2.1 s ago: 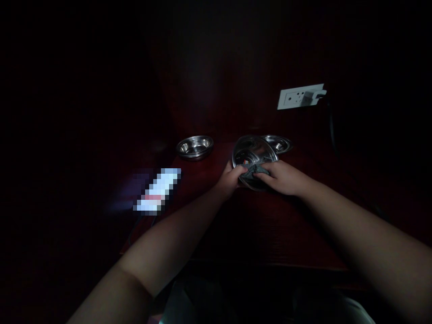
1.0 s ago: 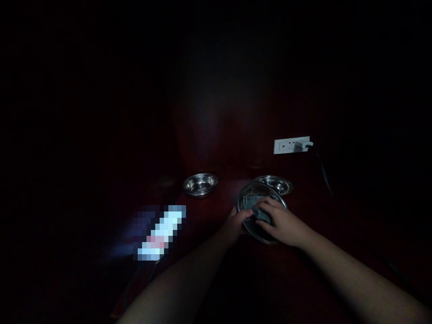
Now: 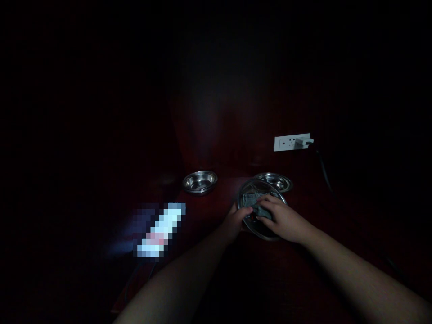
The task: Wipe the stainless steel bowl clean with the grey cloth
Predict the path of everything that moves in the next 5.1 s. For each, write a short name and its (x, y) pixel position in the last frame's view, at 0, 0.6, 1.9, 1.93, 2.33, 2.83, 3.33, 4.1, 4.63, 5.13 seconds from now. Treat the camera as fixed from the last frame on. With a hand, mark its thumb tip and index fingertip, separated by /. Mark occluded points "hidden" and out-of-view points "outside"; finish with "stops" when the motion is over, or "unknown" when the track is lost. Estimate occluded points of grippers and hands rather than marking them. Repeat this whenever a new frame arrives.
deep stainless steel bowl: (262, 210) (261, 209) (252, 197) (251, 197) (240, 189) (237, 190) (236, 190) stops
grey cloth: (258, 206) (256, 207) (253, 212) (253, 211) (247, 207) stops
left hand: (252, 208)/(251, 199) (251, 207)/(251, 199) (246, 200)/(225, 190) (244, 200)/(223, 189) (237, 192)/(214, 186) (231, 192)/(212, 188) unknown
right hand: (260, 218)/(255, 211) (260, 218)/(256, 214) (264, 219)/(250, 216) (263, 219)/(250, 216) (258, 217)/(245, 210) stops

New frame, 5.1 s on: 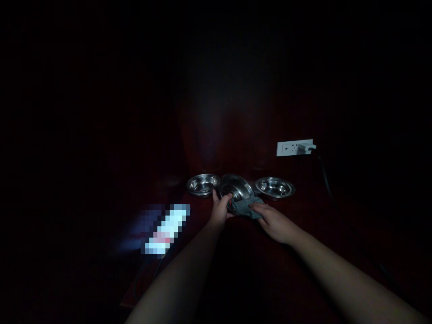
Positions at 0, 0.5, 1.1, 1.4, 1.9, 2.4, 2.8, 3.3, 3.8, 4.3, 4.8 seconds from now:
deep stainless steel bowl: (236, 193) (236, 192) (237, 192) (250, 200) (262, 210) (269, 213) stops
grey cloth: (248, 208) (247, 208) (248, 208) (250, 210) (258, 215) (258, 205) (258, 204) (261, 205) (264, 228) (265, 200) (265, 221)
left hand: (229, 194)/(213, 190) (230, 194)/(215, 189) (230, 194)/(219, 189) (242, 200)/(237, 191) (254, 208)/(250, 197) (263, 216)/(254, 198) (259, 214)/(255, 201) (257, 216)/(253, 200) (258, 216)/(253, 199) (258, 215)/(253, 199) (257, 209)/(254, 201)
right hand: (259, 219)/(246, 214) (259, 218)/(247, 215) (258, 218)/(247, 213) (262, 218)/(248, 210) (259, 219)/(250, 206) (261, 211)/(261, 210) (263, 215)/(258, 210) (274, 217)/(260, 209) (268, 226)/(264, 229) (275, 202)/(270, 201) (260, 229)/(261, 228)

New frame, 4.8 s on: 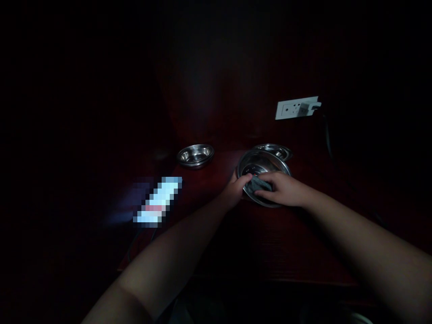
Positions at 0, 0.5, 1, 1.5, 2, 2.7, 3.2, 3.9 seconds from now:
deep stainless steel bowl: (264, 177) (264, 180) (264, 179) (265, 180) (255, 173) (250, 167) stops
grey cloth: (260, 185) (261, 180) (261, 187) (260, 188) (253, 185) (254, 180) (255, 178) (247, 186)
left hand: (252, 175)/(248, 167) (253, 175)/(250, 167) (253, 175)/(249, 166) (252, 175)/(250, 167) (245, 172)/(240, 165) (242, 172)/(234, 160) (240, 172)/(232, 159) (235, 169)/(232, 158)
right hand: (256, 193)/(256, 193) (256, 186)/(256, 185) (253, 195)/(255, 193) (252, 196)/(251, 194) (255, 191)/(253, 194) (254, 199)/(244, 185) (259, 199)/(251, 181) (254, 196)/(240, 184)

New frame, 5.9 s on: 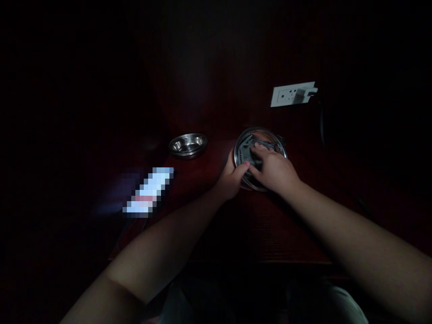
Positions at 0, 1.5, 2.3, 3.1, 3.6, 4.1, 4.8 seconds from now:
deep stainless steel bowl: (260, 159) (263, 160) (251, 159) (264, 167) (255, 159) (252, 158) (255, 159)
grey cloth: (252, 152) (249, 154) (250, 176) (251, 157) (252, 153) (247, 176) (250, 174)
left hand: (250, 161)/(242, 144) (246, 159)/(247, 147) (243, 161)/(237, 144) (247, 158)/(252, 153) (241, 157)/(240, 147) (238, 155)/(236, 145) (242, 155)/(239, 146)
right hand: (249, 165)/(248, 148) (253, 166)/(241, 151) (261, 180)/(252, 178) (257, 161)/(246, 161) (265, 155)/(255, 155) (255, 178)/(244, 177) (249, 177)/(241, 174)

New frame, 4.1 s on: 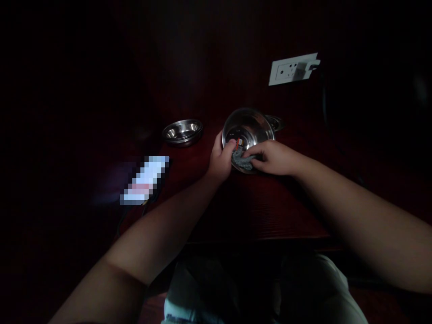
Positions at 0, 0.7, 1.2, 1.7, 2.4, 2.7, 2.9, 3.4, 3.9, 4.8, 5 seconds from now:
deep stainless steel bowl: (248, 140) (252, 142) (249, 141) (245, 138) (240, 134) (239, 135) (239, 135) (245, 139) (244, 139) (254, 147) (256, 148)
grey cloth: (244, 160) (247, 158) (250, 131) (241, 164) (243, 163) (242, 160) (243, 157) (245, 160) (244, 160) (247, 141) (247, 143)
left hand: (234, 138)/(231, 128) (238, 138)/(235, 129) (235, 138)/(233, 129) (231, 137)/(228, 128) (228, 136)/(221, 126) (225, 136)/(221, 129) (225, 136)/(222, 130) (229, 137)/(227, 130) (229, 137)/(227, 132) (240, 142)/(238, 134) (242, 145)/(240, 135)
right hand: (252, 161)/(241, 161) (246, 161)/(238, 157) (257, 139)/(248, 135) (246, 164)/(244, 167) (245, 184)/(234, 156) (248, 169)/(235, 158) (251, 163)/(242, 160) (255, 162)/(243, 158) (250, 167)/(239, 160) (255, 154)/(239, 141) (255, 155)/(237, 143)

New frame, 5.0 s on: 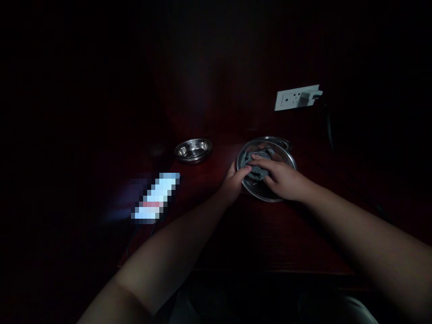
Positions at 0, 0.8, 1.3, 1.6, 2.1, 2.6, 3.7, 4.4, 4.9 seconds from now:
right hand: (265, 177)/(247, 165) (266, 177)/(248, 167) (267, 175)/(252, 164) (263, 179)/(251, 166) (260, 180)/(253, 166) (259, 180)/(259, 178) (263, 178)/(252, 164) (263, 176)/(257, 171) (264, 175)/(263, 177)

